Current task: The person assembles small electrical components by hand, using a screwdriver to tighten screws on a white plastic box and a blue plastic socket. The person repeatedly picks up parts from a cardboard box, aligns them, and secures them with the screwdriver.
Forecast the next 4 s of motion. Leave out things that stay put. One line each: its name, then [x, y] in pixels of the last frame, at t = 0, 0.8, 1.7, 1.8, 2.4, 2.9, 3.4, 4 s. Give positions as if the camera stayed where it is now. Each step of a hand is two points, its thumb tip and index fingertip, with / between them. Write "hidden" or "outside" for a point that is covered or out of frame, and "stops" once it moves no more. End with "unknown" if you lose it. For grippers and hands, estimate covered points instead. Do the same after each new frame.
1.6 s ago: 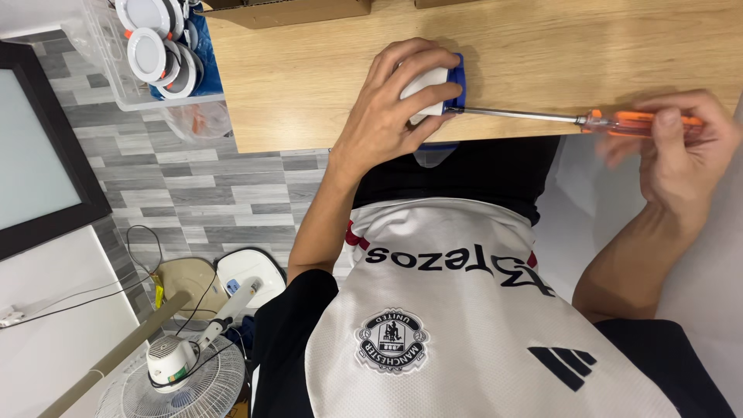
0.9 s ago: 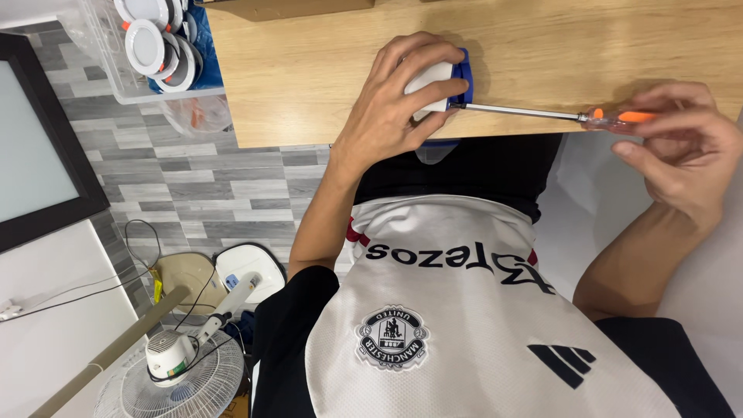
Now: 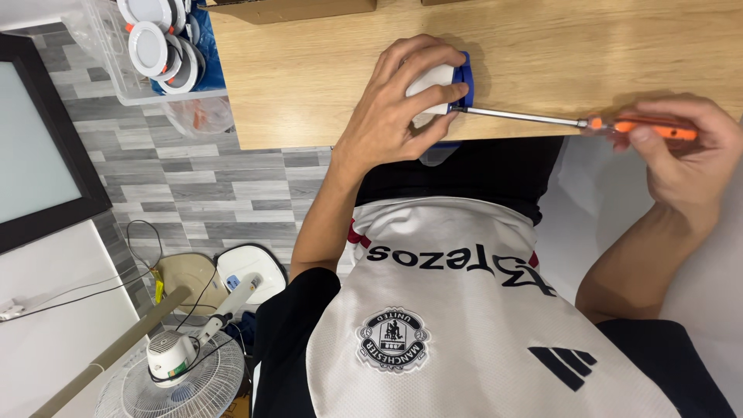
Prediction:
orange-handled screwdriver: [584, 123] [588, 118] [585, 123] [587, 120] [591, 123] [615, 123] [611, 77] [572, 56]
small metal screw: [452, 109] [452, 107] [452, 107] [452, 107] [454, 107] [467, 106] hidden hidden
left hand: [456, 114]/[465, 100] [449, 113]/[466, 99] [451, 114]/[464, 99] [452, 114]/[463, 101] [456, 110]/[462, 101] [469, 113]/[467, 112] outside/[300, 3] [456, 92]/[449, 59]
right hand: [626, 116]/[640, 93] [622, 142]/[654, 120] [640, 112]/[648, 105] [633, 131]/[658, 108] [623, 141]/[657, 127] [657, 143]/[690, 135] [642, 107]/[671, 96] [558, 96]/[582, 73]

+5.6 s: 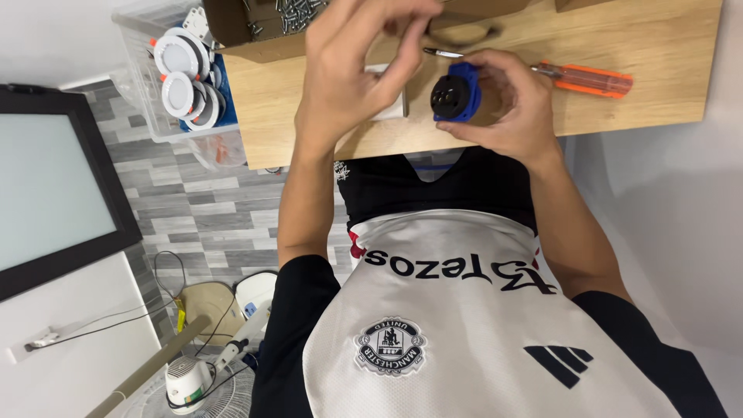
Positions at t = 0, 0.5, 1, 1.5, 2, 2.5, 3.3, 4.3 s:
orange-handled screwdriver: [534, 69] [534, 69] [534, 69] [534, 69] [524, 69] [511, 166] [488, 175] [483, 179]
blue socket with flip lid: [456, 94] [454, 94] [469, 92] [444, 151] [395, 162] [425, 138] [436, 117] [442, 113]
right hand: [439, 132]/[468, 66] [439, 131]/[471, 64] [450, 128]/[496, 62] [431, 177]/[471, 141] [505, 68]/[499, 64] [516, 174]/[512, 141] [487, 184]/[481, 160] [482, 186]/[476, 158]

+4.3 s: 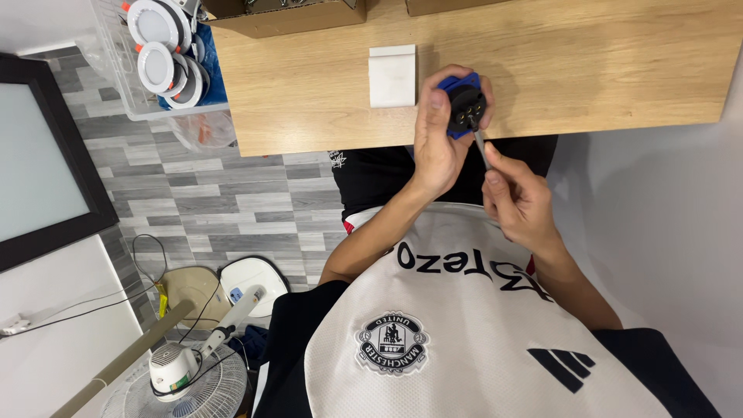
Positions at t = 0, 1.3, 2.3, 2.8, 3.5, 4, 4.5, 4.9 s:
orange-handled screwdriver: [496, 176] [485, 231] [499, 257] [534, 223] outside outside outside outside
blue socket with flip lid: [462, 106] [462, 160] [300, 230] [402, 177] outside hidden outside outside
left hand: [442, 100]/[470, 85] [443, 155]/[466, 137] [253, 234]/[295, 213] [385, 219]/[382, 137] unknown
right hand: [494, 183]/[489, 154] [484, 220]/[478, 193] [498, 254]/[495, 222] [523, 229]/[516, 220] outside unknown

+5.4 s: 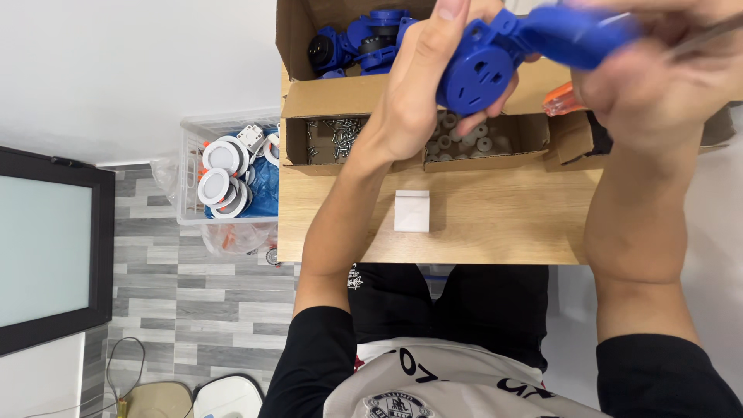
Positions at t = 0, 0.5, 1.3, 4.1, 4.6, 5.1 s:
orange-handled screwdriver: [633, 67] [593, 128] [606, 81] [437, 198] [564, 114] [617, 114]
white plastic box: [412, 211] [412, 211] [412, 211] [413, 217] [477, 89] [506, 63]
blue socket with flip lid: [481, 72] [474, 73] [460, 44] hidden hidden hidden
left hand: [453, 7]/[526, 72] [424, 17]/[517, 47] [508, 96]/[449, 15] unknown
right hand: [609, 62]/outside [469, 125]/[534, 62] [538, 71]/[574, 27] [429, 240]/[408, 209] [472, 138]/[493, 43] [496, 109]/[600, 12]

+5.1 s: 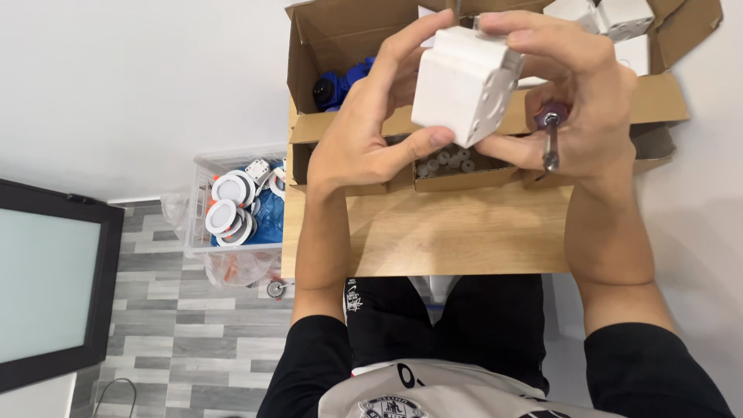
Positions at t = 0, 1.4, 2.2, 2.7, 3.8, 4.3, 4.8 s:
orange-handled screwdriver: [551, 120] [531, 125] [530, 122] [533, 120] [529, 119] stops
left hand: [454, 136]/[445, 25] [448, 138]/[447, 40] [444, 135]/[441, 36] stops
right hand: [464, 122]/[524, 46] [479, 139]/[507, 58] [476, 133]/[499, 54] [481, 125]/[500, 53] stops

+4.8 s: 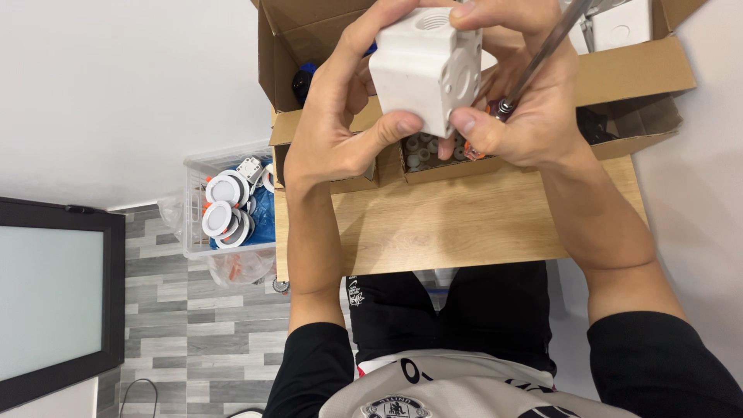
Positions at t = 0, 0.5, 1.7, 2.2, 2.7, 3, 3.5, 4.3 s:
orange-handled screwdriver: [505, 107] [505, 105] [505, 104] [504, 106] [514, 93] [567, 68] [558, 56] [536, 62]
white plastic box: [426, 71] [425, 71] [424, 72] [423, 72] [422, 72] [406, 51] [420, 53] [435, 56]
left hand: [417, 125]/[407, 14] [418, 124]/[406, 14] [417, 124]/[407, 15] [415, 124]/[405, 13] [413, 125]/[406, 9] [419, 95]/[351, 8] [409, 91]/[389, 24] [426, 91]/[415, 38]
right hand: [450, 119]/[472, 29] [455, 116]/[470, 29] [456, 110]/[470, 30] [450, 121]/[468, 33] [467, 99]/[462, 33] outside [494, 8]/[521, 51] [484, 38]/[475, 22]

